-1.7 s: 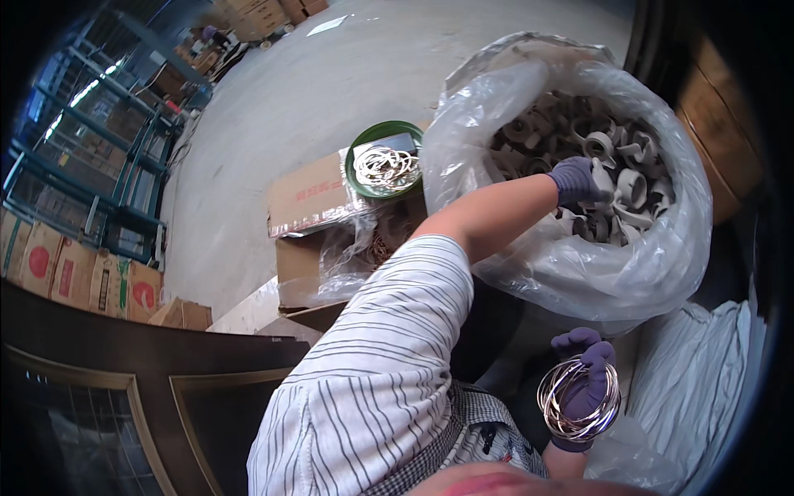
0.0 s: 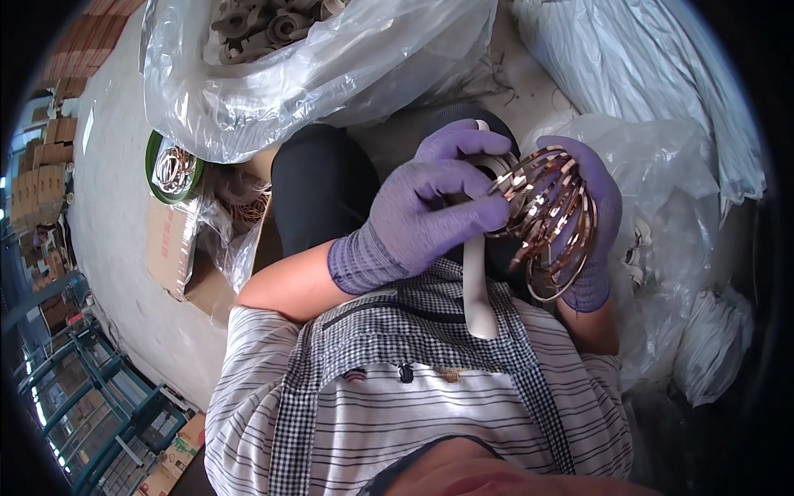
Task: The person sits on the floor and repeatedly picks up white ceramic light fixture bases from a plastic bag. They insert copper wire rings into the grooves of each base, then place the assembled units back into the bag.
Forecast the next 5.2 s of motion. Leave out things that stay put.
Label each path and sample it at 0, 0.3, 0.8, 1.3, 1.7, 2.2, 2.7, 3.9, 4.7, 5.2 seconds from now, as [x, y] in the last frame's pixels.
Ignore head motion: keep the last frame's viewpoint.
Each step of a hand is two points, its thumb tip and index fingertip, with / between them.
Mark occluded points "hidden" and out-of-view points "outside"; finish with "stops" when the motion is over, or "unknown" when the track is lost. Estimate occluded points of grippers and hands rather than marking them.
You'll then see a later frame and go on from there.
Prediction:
bunch of copper rings: [548, 217] [552, 249] [641, 284] [568, 288] [571, 280] [590, 285] [611, 244] [581, 253] [595, 306] [603, 308]
single copper ring: hidden [526, 191] [508, 191] [521, 193] [523, 202] [491, 191] [171, 172] hidden hidden hidden
single copper ring: hidden hidden hidden hidden hidden hidden hidden [540, 203] [539, 235] [531, 220]
left hand: [488, 219]/[495, 203] [470, 185]/[492, 187] [460, 175]/[489, 186] [473, 180]/[492, 172] [464, 219]/[492, 217] [429, 223]/[447, 200] [171, 178]/[168, 174] [491, 194]/[508, 211] [489, 248]/[507, 195] [480, 226]/[493, 181]
right hand: [550, 167]/[543, 144] [561, 189]/[564, 156] [681, 229]/[672, 204] [548, 227]/[547, 205] [567, 247]/[579, 211] [591, 227]/[603, 214] [619, 176]/[616, 147] [589, 185]/[591, 162] [597, 220]/[601, 166] [624, 221]/[600, 162]

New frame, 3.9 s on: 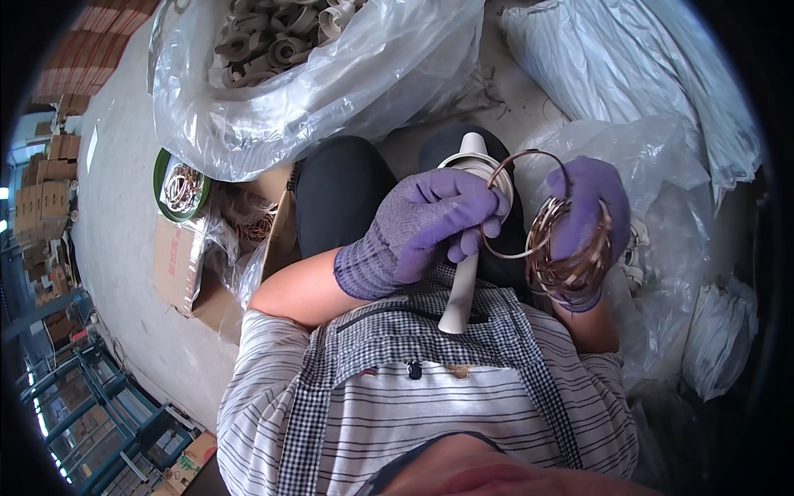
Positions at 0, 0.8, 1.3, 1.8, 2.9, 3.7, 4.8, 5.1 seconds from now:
bunch of copper rings: [568, 248] [587, 297] [595, 299] [579, 298] [578, 285] [560, 272] [545, 258] [547, 268]
white round base with handle: [474, 184] [474, 184] [474, 184] [474, 184] [424, 217] [498, 222] [486, 212] [484, 204]
single copper ring: [525, 203] [526, 234] [518, 220] [516, 200] [497, 238] [498, 227] [485, 208] [483, 203]
left hand: [478, 197]/[496, 214] [480, 248]/[494, 199] [469, 228]/[479, 187] [462, 224]/[470, 177] [447, 225]/[438, 148] [481, 267]/[495, 158] [459, 192]/[469, 173] [459, 191]/[464, 167]
right hand: [570, 183]/[571, 162] [581, 215]/[582, 165] [607, 213]/[580, 161] [580, 225]/[561, 170] [529, 232]/[516, 193] [536, 221]/[535, 178] [512, 208]/[515, 173] [504, 212]/[506, 175]

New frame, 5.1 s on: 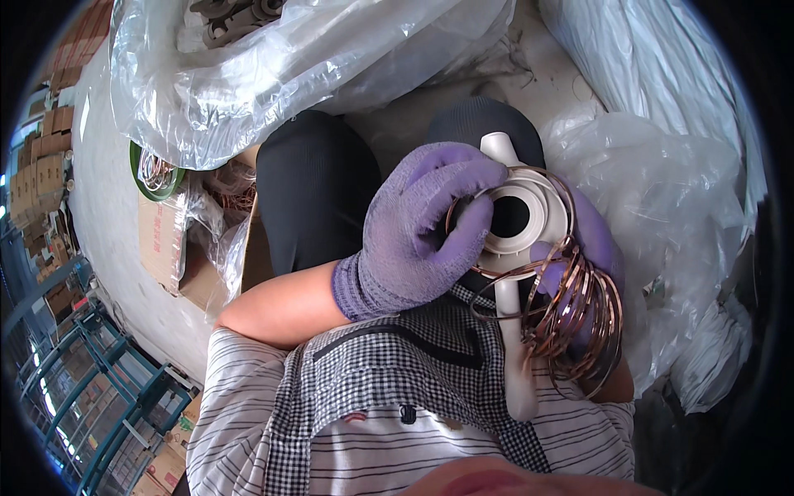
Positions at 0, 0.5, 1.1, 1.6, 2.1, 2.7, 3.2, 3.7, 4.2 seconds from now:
bunch of copper rings: [571, 312] [575, 311] [579, 302] [571, 271] [579, 278] [587, 309] [585, 308] [597, 305] [600, 305]
single copper ring: [510, 221] [513, 214] [509, 209] [522, 207] [524, 209] [525, 221] stops
left hand: [481, 205]/[493, 175] [486, 199]/[483, 137] [489, 180]/[489, 155] [498, 191]/[505, 147] [498, 190]/[499, 154] [500, 181]/[503, 166] [499, 195]/[504, 177] [507, 206]/[512, 172] [506, 271]/[517, 162]
right hand: [533, 236]/[540, 178] [526, 238]/[542, 186] [545, 219]/[543, 164] [547, 213]/[556, 163] [553, 199]/[562, 154] [534, 237]/[560, 175] [537, 236]/[552, 180] [559, 251]/[531, 221] [560, 272]/[526, 254]

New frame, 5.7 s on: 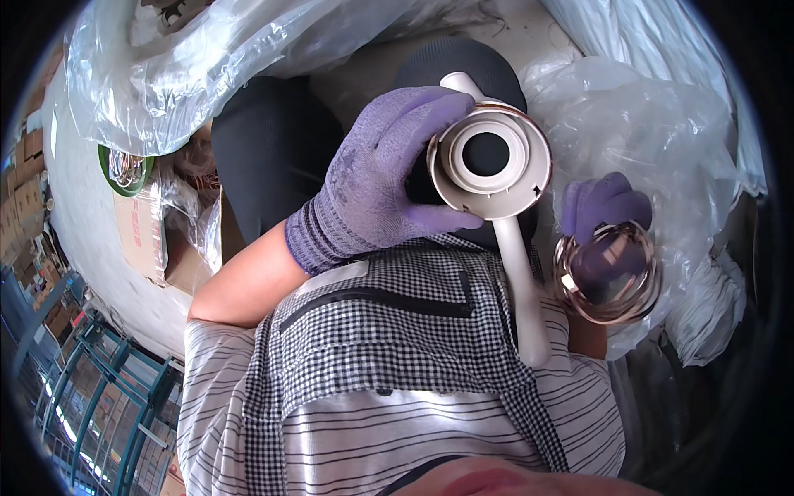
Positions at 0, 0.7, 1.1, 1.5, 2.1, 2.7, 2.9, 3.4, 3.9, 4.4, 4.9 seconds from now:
bunch of copper rings: [607, 273] [577, 217] [587, 211] [585, 219] [560, 221] [524, 186] [517, 154] [472, 134] [545, 360] [522, 306] [520, 292]
white round base with handle: [489, 162] [484, 162] [482, 164] [486, 169] [472, 171] [439, 137] [425, 111] [406, 103] [388, 228] [481, 255] [486, 245]
single copper ring: [489, 159] [484, 158] [482, 160] [487, 167] [472, 168] [439, 135] [425, 109] [405, 101] [390, 211] [488, 238] [494, 242]
left hand: [465, 222]/[466, 99] [469, 216]/[468, 105] [464, 217]/[460, 107] [467, 225]/[469, 112] [465, 220]/[456, 115] [444, 180]/[413, 74] [426, 159]/[399, 53] [405, 144]/[371, 50] [288, 249]/[411, 154] [441, 323]/[415, 228] [428, 301]/[432, 294]
right hand: [606, 240]/[586, 212] [531, 154]/[524, 130] [529, 151]/[534, 153] [542, 156]/[543, 160] [524, 150]/[499, 108] [463, 153]/[472, 94] [450, 117]/[461, 67] [466, 95]/[437, 56] [560, 356]/[545, 230] [479, 256]/[523, 158] [481, 218]/[528, 165]

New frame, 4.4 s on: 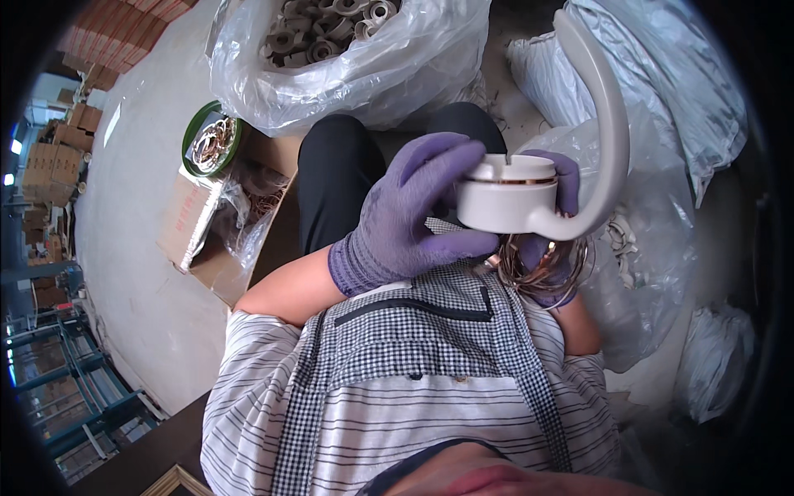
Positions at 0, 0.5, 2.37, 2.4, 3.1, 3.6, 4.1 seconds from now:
bunch of copper rings: [543, 263] [540, 263] [558, 201] [547, 194] [564, 179] [568, 175] [544, 180]
white round base with handle: hidden hidden hidden hidden hidden [298, 26] [450, 144]
left hand: [485, 250]/[474, 144] [474, 236]/[484, 183] [341, 56]/[333, 32] [330, 41]/[321, 23] [375, 59]/[373, 49] [331, 57]/[327, 43] [499, 239]/[512, 222]
right hand: [507, 206]/[526, 156] [505, 196]/[530, 165] [564, 168]/[548, 150] [545, 161]/[526, 151] [543, 150]/[531, 166] [547, 154]/[531, 140] [515, 131]/[503, 129]

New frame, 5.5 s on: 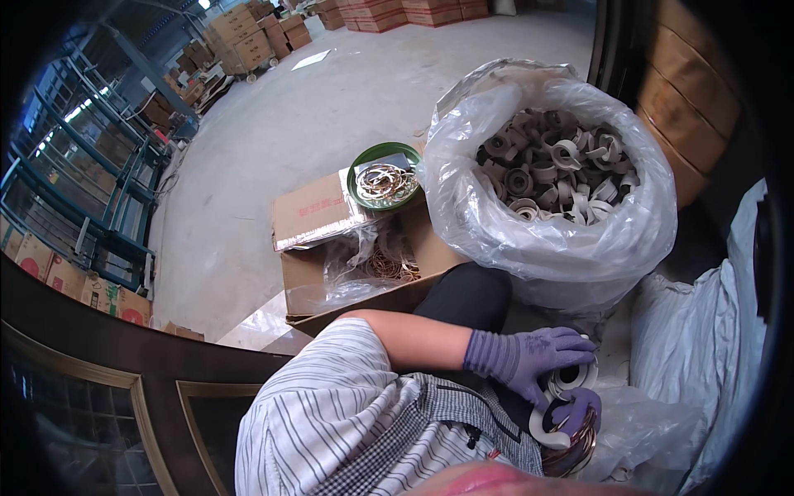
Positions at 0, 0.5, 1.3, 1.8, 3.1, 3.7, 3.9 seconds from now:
bunch of copper rings: [569, 444] [594, 429] [578, 422] [581, 418] [587, 455] [581, 468] [574, 461]
single copper ring: hidden hidden hidden hidden [578, 378] [571, 391] [567, 392]
left hand: [544, 402]/[594, 354] [543, 400]/[590, 346] [585, 401]/[590, 401] [581, 402]/[584, 390] [567, 337]/[573, 348] [566, 349]/[575, 348] [569, 361]/[579, 350]
right hand: [547, 404]/[571, 391] [595, 391]/[608, 375] [596, 385]/[606, 369] [601, 388]/[618, 370] [592, 407]/[580, 422] [573, 416]/[570, 418] [579, 411]/[587, 407]

